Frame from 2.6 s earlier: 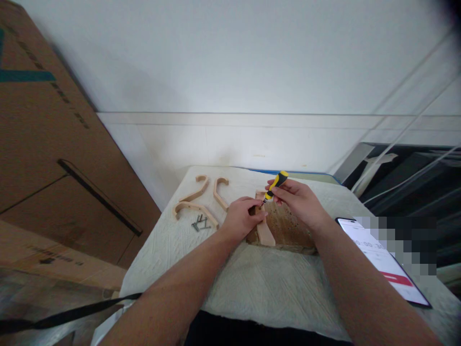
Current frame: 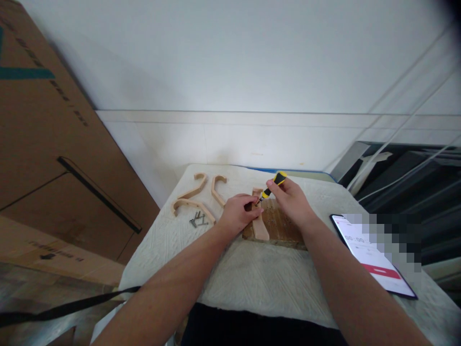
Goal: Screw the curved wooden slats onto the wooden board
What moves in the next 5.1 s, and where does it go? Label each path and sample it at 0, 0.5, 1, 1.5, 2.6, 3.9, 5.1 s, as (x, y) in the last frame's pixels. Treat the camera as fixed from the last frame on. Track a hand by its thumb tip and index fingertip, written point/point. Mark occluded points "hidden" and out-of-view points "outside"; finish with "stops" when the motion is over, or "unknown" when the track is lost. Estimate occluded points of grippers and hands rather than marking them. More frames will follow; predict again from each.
yellow and black screwdriver: (272, 187) (267, 184) (264, 184) (260, 184) (266, 188) (267, 186) (271, 185)
right hand: (265, 183)/(266, 186) (263, 185)/(265, 185) (259, 187)/(261, 184) (258, 189)/(257, 184) (257, 190)/(267, 189) (260, 188)/(263, 188) (264, 182)/(270, 185)

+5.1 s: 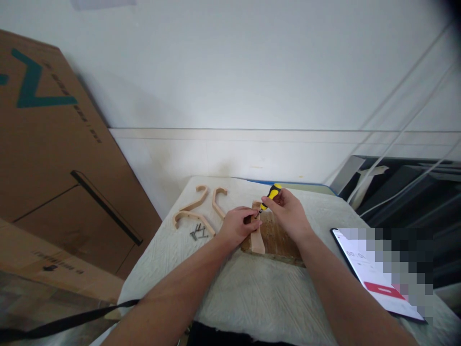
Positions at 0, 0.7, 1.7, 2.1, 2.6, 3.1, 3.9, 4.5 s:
yellow and black screwdriver: (269, 198) (266, 200) (278, 194) (268, 199) (195, 233) (273, 194) (292, 193) (288, 195)
small dark screw: hidden hidden hidden hidden hidden (194, 235) (252, 220) (255, 228)
left hand: (261, 223)/(260, 214) (261, 223)/(260, 216) (248, 208)/(249, 210) (195, 216)/(197, 217) (184, 241)/(188, 247) (196, 240)/(193, 241) (256, 221)/(257, 219) (259, 228)/(259, 225)
right hand: (262, 196)/(268, 199) (258, 200)/(267, 204) (272, 191)/(276, 194) (257, 199)/(262, 195) (182, 241)/(192, 227) (260, 195)/(269, 187) (288, 190)/(290, 191) (283, 192)/(286, 191)

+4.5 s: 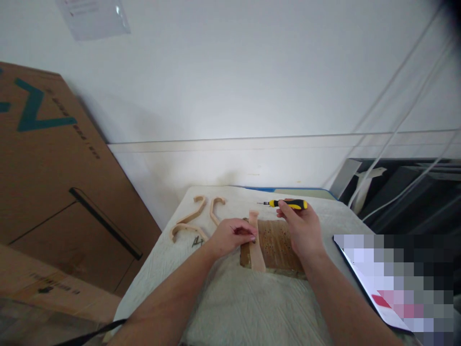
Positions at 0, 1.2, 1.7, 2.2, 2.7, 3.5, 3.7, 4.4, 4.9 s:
yellow and black screwdriver: (285, 205) (267, 219) (266, 217) (266, 215) (266, 216) (259, 217) (265, 216) (252, 216) (267, 215)
left hand: (257, 240)/(258, 237) (261, 246)/(260, 245) stops
right hand: (280, 202)/(283, 201) (260, 220)/(257, 218) (261, 215)/(258, 216) (263, 215)/(259, 213) (261, 216)/(259, 213) (258, 224)/(252, 224) (252, 224)/(261, 220) (255, 224)/(252, 218) (253, 221)/(259, 221)

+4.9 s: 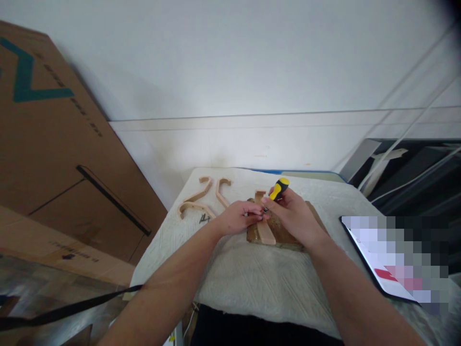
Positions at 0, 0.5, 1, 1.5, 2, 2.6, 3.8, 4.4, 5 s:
yellow and black screwdriver: (276, 192) (273, 192) (272, 191) (270, 190) (263, 191) (268, 193) (266, 196) (273, 195) (266, 195)
left hand: (264, 219)/(267, 222) (265, 219)/(269, 222) (265, 219)/(270, 221) (257, 221)/(271, 221) (253, 222)/(271, 224) (258, 221)/(269, 223) (258, 220)/(259, 226) stops
right hand: (261, 198)/(266, 199) (264, 198)/(266, 195) (265, 195)/(265, 191) (267, 194)/(264, 192) (264, 196)/(261, 190) (259, 199)/(261, 196) (256, 204)/(261, 200) (261, 199)/(260, 195) (258, 201)/(265, 199)

